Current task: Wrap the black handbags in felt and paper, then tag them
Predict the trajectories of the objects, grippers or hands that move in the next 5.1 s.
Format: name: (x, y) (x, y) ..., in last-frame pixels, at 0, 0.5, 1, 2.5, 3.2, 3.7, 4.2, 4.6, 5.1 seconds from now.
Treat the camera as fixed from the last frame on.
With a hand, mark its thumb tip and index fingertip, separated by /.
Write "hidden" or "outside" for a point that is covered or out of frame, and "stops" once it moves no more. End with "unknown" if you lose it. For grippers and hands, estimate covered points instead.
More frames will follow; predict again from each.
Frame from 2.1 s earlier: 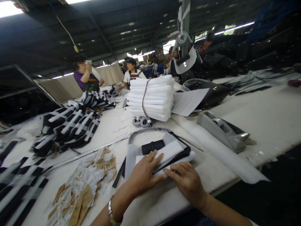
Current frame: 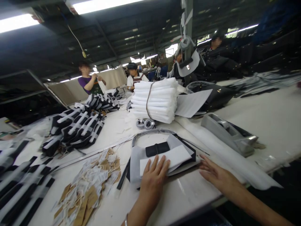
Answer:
black handbag with white wrapping: (162, 161) (162, 161) (166, 171) (162, 169) (158, 164) (155, 162) (154, 163) (154, 161) (161, 163)
white foam roll: (181, 168) (180, 170) (189, 184) (185, 178) (178, 170) (173, 164) (170, 163) (169, 162) (180, 168)
translucent wrapping strip: hidden hidden hidden (216, 147) (205, 149) (202, 166) (198, 188) (186, 176) (188, 185)
left hand: (163, 172)/(169, 161) (162, 173)/(169, 164) (168, 186)/(174, 177) (158, 183)/(168, 173) (155, 180)/(161, 167) (156, 176)/(156, 163) (154, 175)/(153, 162) (154, 175)/(153, 161) (159, 177)/(165, 164)
right hand: (201, 167)/(199, 152) (191, 156)/(184, 155) unknown

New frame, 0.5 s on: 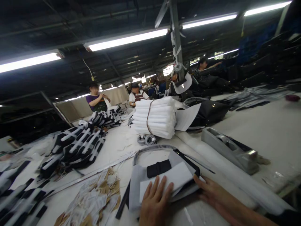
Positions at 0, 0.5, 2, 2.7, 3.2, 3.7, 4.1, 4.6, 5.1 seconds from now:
black handbag with white wrapping: (163, 180) (169, 193) (163, 190) (160, 184) (156, 182) (156, 183) (155, 180) (162, 183) (155, 193)
white foam roll: (183, 190) (194, 208) (189, 200) (181, 190) (175, 184) (172, 182) (170, 182) (183, 188) (175, 205)
translucent wrapping strip: hidden hidden (218, 163) (207, 166) (206, 186) (205, 213) (191, 198) (192, 209) (194, 225)
left hand: (164, 195)/(172, 184) (172, 211)/(178, 200) (161, 208)/(170, 194) (157, 204)/(163, 187) (158, 199)/(157, 183) (156, 197)/(154, 181) (156, 197)/(154, 181) (161, 200)/(167, 183) (162, 209)/(167, 192)

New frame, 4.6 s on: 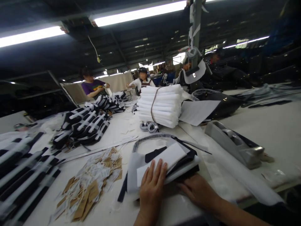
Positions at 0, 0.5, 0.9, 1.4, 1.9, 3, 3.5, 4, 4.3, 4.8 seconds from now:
black handbag with white wrapping: (162, 164) (155, 172) stops
white foam roll: (181, 171) (172, 183) hidden hidden hidden hidden hidden hidden hidden hidden
translucent wrapping strip: (187, 189) (189, 201) (189, 201) (189, 201) hidden (164, 138) (173, 163) (185, 192) (184, 192) (184, 197)
left hand: (159, 178)/(166, 165) (159, 185)/(165, 173) (165, 189)/(165, 174) (167, 186)/(171, 174) (168, 186)/(173, 175) (165, 185)/(172, 174) (166, 185)/(173, 174) (171, 186)/(176, 173) (175, 186)/(178, 175) (175, 185)/(177, 175)
right hand: (179, 185)/(178, 188) (183, 178)/(172, 166) (183, 181)/(174, 171) (182, 180)/(174, 170) unknown

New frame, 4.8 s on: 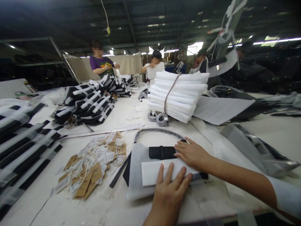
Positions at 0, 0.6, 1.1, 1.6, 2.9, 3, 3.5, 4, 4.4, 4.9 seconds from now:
translucent wrapping strip: (201, 198) (201, 198) (214, 220) (220, 225) (220, 225) (220, 225) (220, 225) (215, 222) (215, 222) outside
left hand: (187, 186)/(192, 176) (181, 186)/(193, 176) (176, 185)/(192, 175) (177, 185)/(191, 175) (180, 187)/(194, 175) (185, 190)/(193, 174) (191, 185)/(191, 173) (192, 185)/(191, 173) (192, 184)/(191, 172) (190, 182)/(192, 172)
right hand: (175, 154)/(173, 150) (225, 225)/(210, 198) outside (223, 203)/(212, 197) (213, 194)/(199, 190) (213, 194)/(199, 190) (220, 208)/(207, 200) (220, 222)/(204, 214) (224, 225)/(207, 220) outside

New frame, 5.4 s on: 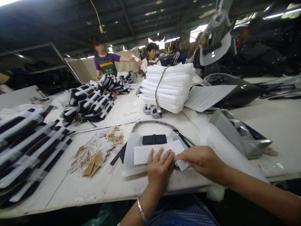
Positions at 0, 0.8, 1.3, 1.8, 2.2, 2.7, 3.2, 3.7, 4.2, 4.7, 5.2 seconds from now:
translucent wrapping strip: (182, 163) (177, 151) stops
piece of clear tape: hidden hidden hidden hidden hidden (277, 147) (271, 152) (202, 152) (171, 146) (170, 146) (169, 143)
left hand: (173, 162)/(175, 154) (171, 159)/(172, 151) (172, 159)/(174, 153) (169, 160)/(174, 153) (168, 160)/(174, 153) (168, 161)/(174, 153) (168, 161)/(174, 152) (171, 159)/(174, 153) (173, 159)/(174, 153) (172, 157)/(174, 154) (170, 155)/(173, 152)
right hand: (187, 158)/(174, 159) (169, 143)/(169, 139) (171, 140)/(170, 138) (255, 124)/(255, 129) (241, 122)/(244, 127) (288, 142)/(279, 147) (278, 155)/(274, 158) (205, 155)/(205, 156) (173, 147)/(175, 145) (170, 145)/(171, 141) (170, 144)/(169, 136)

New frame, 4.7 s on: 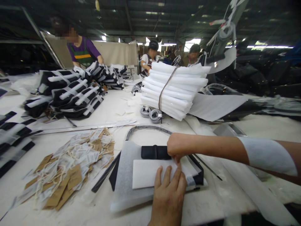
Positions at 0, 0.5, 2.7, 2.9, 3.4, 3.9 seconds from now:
right hand: (176, 160)/(177, 156) (174, 159)/(173, 147) (175, 161)/(160, 147) (173, 154)/(165, 148) (180, 192)/(172, 169) (191, 204)/(179, 194)

